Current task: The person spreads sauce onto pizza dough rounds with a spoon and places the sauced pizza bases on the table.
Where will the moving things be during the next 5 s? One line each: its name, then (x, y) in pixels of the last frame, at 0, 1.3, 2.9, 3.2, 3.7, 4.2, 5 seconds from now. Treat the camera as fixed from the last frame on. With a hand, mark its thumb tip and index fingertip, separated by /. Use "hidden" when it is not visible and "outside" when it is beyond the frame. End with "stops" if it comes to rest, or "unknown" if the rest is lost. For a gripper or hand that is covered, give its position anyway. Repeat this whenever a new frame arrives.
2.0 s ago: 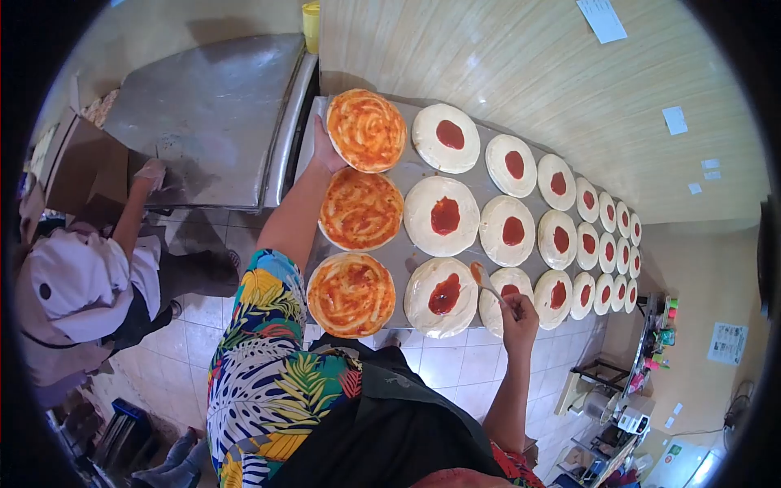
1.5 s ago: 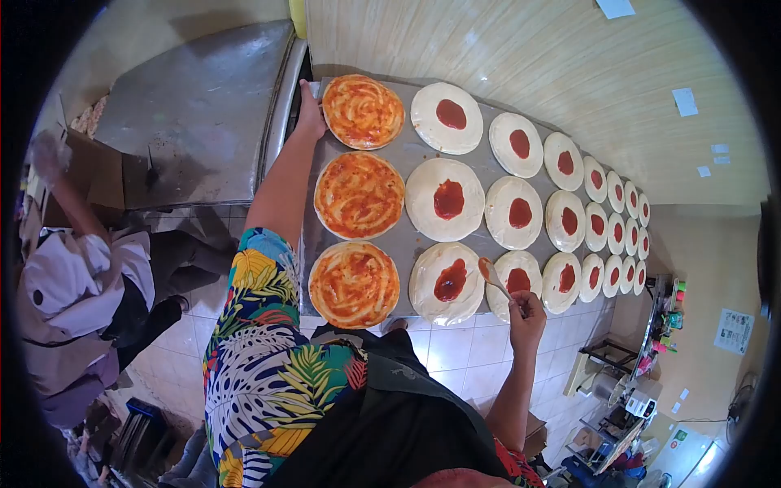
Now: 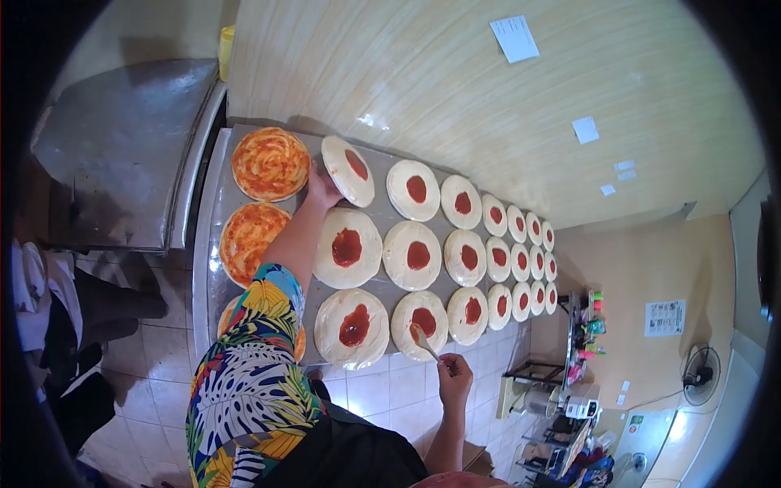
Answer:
metal spoon: (427, 345) (405, 365) (496, 377) (465, 390) (458, 403) (432, 394) (426, 384)
pizza dough round with sauce: (348, 171) (340, 305) hidden (389, 336) (386, 343) (375, 344) (369, 344)
left hand: (310, 160)/(341, 159) (343, 333)/(372, 312) unknown
right hand: (440, 362)/(440, 359) (434, 364)/(432, 360) (514, 378)/(516, 374) (490, 385)/(490, 384) (482, 396)/(481, 394) (454, 386)/(454, 387) (453, 382)/(454, 378)

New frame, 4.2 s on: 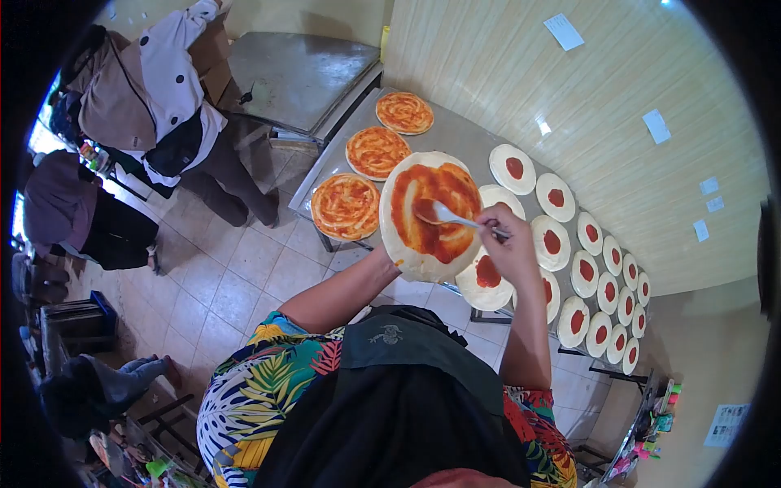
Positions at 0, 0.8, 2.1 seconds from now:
metal spoon: (454, 217) (447, 185) (472, 222)
pizza dough round with sauce: (431, 216) (427, 210) (426, 190)
left hand: (421, 194)/(451, 192) (413, 196)/(445, 188) (415, 169)/(445, 164)
right hand: (477, 223)/(476, 218) (474, 202)/(475, 197) (499, 240)/(499, 232)

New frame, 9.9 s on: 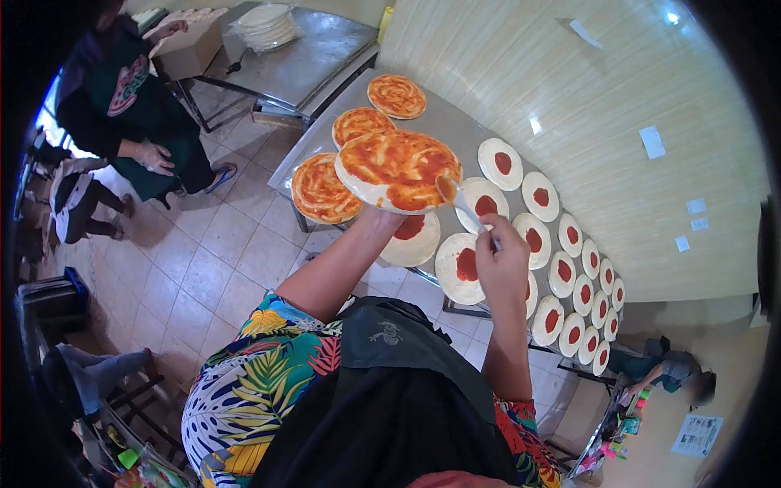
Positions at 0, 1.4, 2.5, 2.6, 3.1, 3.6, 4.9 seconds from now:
metal spoon: (463, 204) (430, 189) (464, 194) (466, 195) (458, 202) (481, 175) (440, 205)
pizza dough round with sauce: (398, 172) (430, 205) (458, 216) (458, 217) (455, 214) (441, 209) (422, 200)
left hand: (390, 144)/(416, 141) (419, 163)/(440, 165) (448, 179)/(480, 183) (448, 179)/(480, 184) (445, 191)/(477, 196) (434, 193)/(464, 194) (411, 196)/(439, 191)
right hand: (481, 232)/(480, 221) (462, 195)/(458, 189) (493, 209)/(490, 202) (494, 209)/(491, 201) (495, 213)/(492, 205) (499, 197)/(499, 189) (472, 220)/(471, 212)

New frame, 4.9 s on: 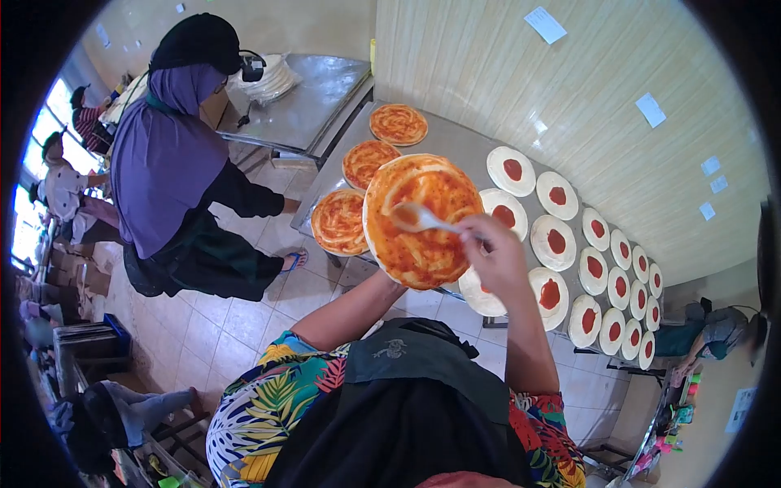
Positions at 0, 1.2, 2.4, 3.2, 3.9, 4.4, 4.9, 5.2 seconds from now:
metal spoon: (432, 222) (473, 237) (496, 259) (460, 241) (435, 233) (452, 204) (452, 188) (436, 199)
pizza dough round with sauce: (422, 221) hidden (422, 222) (445, 201) (437, 214) (440, 217) (455, 231) (448, 229)
right hand: (465, 231)/(463, 224) (502, 251)/(500, 241) (528, 270)/(526, 263) (481, 275)/(482, 264) (471, 241)/(469, 234) (483, 213)/(480, 207) (483, 201)/(482, 196) (469, 210)/(468, 203)

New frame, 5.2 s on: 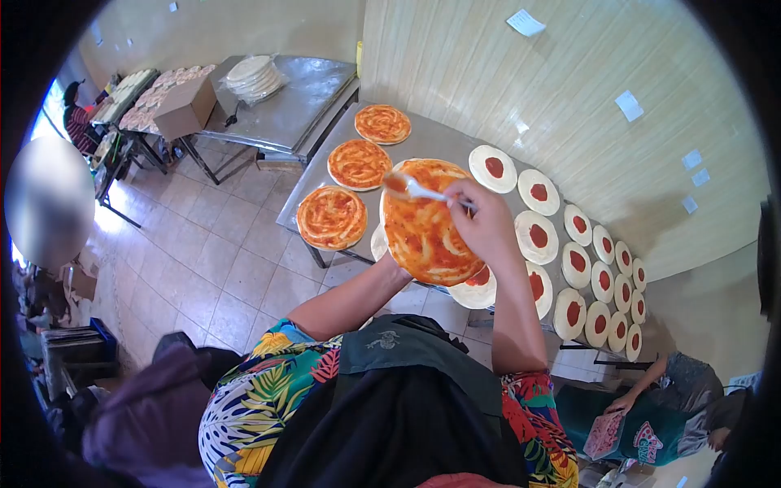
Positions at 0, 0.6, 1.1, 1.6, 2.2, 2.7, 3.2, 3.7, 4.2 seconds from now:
metal spoon: (422, 192) (488, 196) (467, 210) (453, 221) (440, 167) (456, 181) (474, 180) (481, 238) (479, 218)
pizza dough round with sauce: (433, 222) (428, 214) (422, 212) (422, 187) (423, 174) (439, 166) (444, 165) (438, 138) (443, 145)
left hand: (420, 202)/(452, 198) (412, 197)/(447, 191) (409, 193)/(442, 189) (416, 166)/(448, 170) (416, 152)/(441, 158) (427, 153)/(448, 154) (427, 140)/(448, 147) (410, 117)/(436, 124) (407, 112)/(419, 141)
right hand: (454, 201)/(453, 196) (508, 211)/(509, 204) (494, 231)/(495, 225) (477, 241)/(479, 233) (458, 193)/(458, 180) (466, 200)/(470, 196) (477, 198)/(479, 196) (479, 255)/(482, 251) (483, 232)/(484, 230)

